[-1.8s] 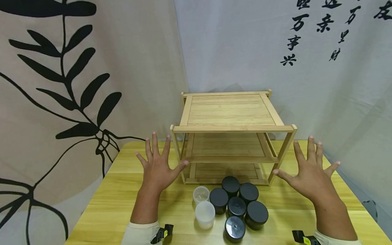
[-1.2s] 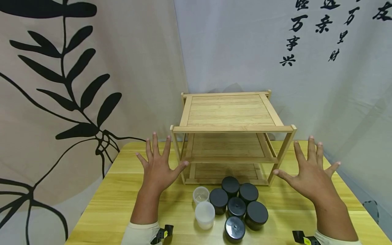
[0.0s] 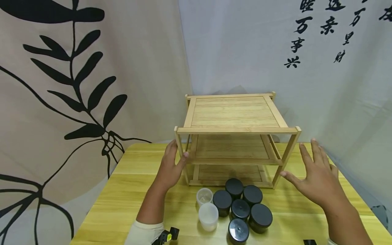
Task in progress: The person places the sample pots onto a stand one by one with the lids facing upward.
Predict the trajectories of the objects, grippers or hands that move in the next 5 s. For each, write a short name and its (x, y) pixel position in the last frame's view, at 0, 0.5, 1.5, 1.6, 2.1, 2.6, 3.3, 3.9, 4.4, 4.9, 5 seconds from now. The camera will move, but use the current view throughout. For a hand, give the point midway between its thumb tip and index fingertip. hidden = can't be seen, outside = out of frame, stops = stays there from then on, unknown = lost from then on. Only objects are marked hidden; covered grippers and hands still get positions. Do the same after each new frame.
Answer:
left hand: (180, 144) (178, 137) (180, 132) (180, 132) (177, 133) (176, 134) stops
right hand: (287, 157) (287, 171) (269, 196) (267, 199) (261, 208) (261, 211) (258, 215) stops

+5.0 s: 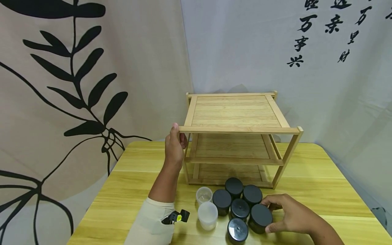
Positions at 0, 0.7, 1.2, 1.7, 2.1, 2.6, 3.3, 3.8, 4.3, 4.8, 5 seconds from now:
black lidded sample pot: (260, 218) (265, 218) (265, 215) (263, 210) (263, 207) (261, 202) (255, 192) (248, 179) (239, 171) (238, 151) (239, 141)
right hand: (258, 217) (263, 218) (261, 209) (260, 203) (260, 202) (258, 198) (251, 187) (245, 175) (237, 165) (237, 146) (237, 136)

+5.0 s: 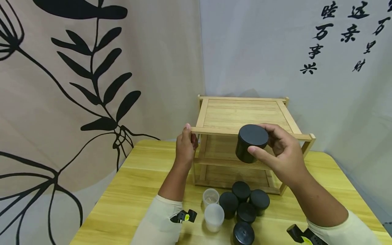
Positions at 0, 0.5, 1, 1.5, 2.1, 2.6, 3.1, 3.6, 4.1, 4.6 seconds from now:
black lidded sample pot: (252, 144) (254, 120) (238, 102) (234, 92) (224, 91) (221, 90) (214, 98) stops
right hand: (250, 139) (252, 113) (235, 95) (230, 85) (220, 85) (220, 83) (211, 91) (211, 94) (212, 95) (214, 89)

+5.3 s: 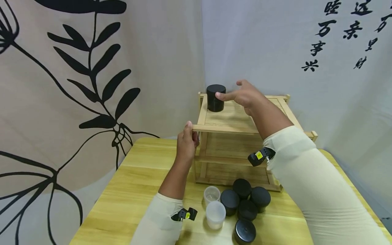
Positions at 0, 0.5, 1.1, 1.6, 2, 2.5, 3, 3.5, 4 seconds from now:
right hand: (223, 88) (230, 89) (239, 92) (243, 97) (241, 100) (241, 106) (244, 116) (247, 125) (247, 140)

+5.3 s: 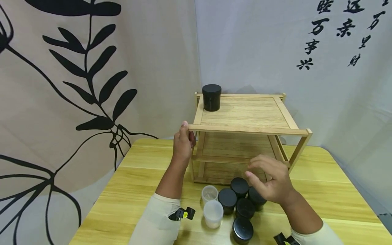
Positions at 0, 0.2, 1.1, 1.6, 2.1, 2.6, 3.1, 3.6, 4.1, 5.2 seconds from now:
black lidded sample pot: (257, 198) (257, 198) (257, 198) (257, 198) (257, 198) (258, 197) (258, 197) (260, 198) (261, 198) (268, 199)
right hand: (244, 172) (243, 176) (247, 190) (252, 190) (253, 195) (253, 196) (254, 197) (254, 197) (254, 196) (257, 196)

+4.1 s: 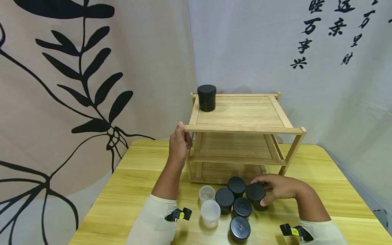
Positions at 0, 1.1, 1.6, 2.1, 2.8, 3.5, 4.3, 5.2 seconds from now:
black lidded sample pot: (257, 197) (263, 198) (263, 196) (263, 194) (258, 185) (258, 174) (258, 165) (257, 157)
right hand: (251, 195) (253, 195) (254, 193) (253, 191) (252, 183) (254, 170) (255, 161) (254, 153)

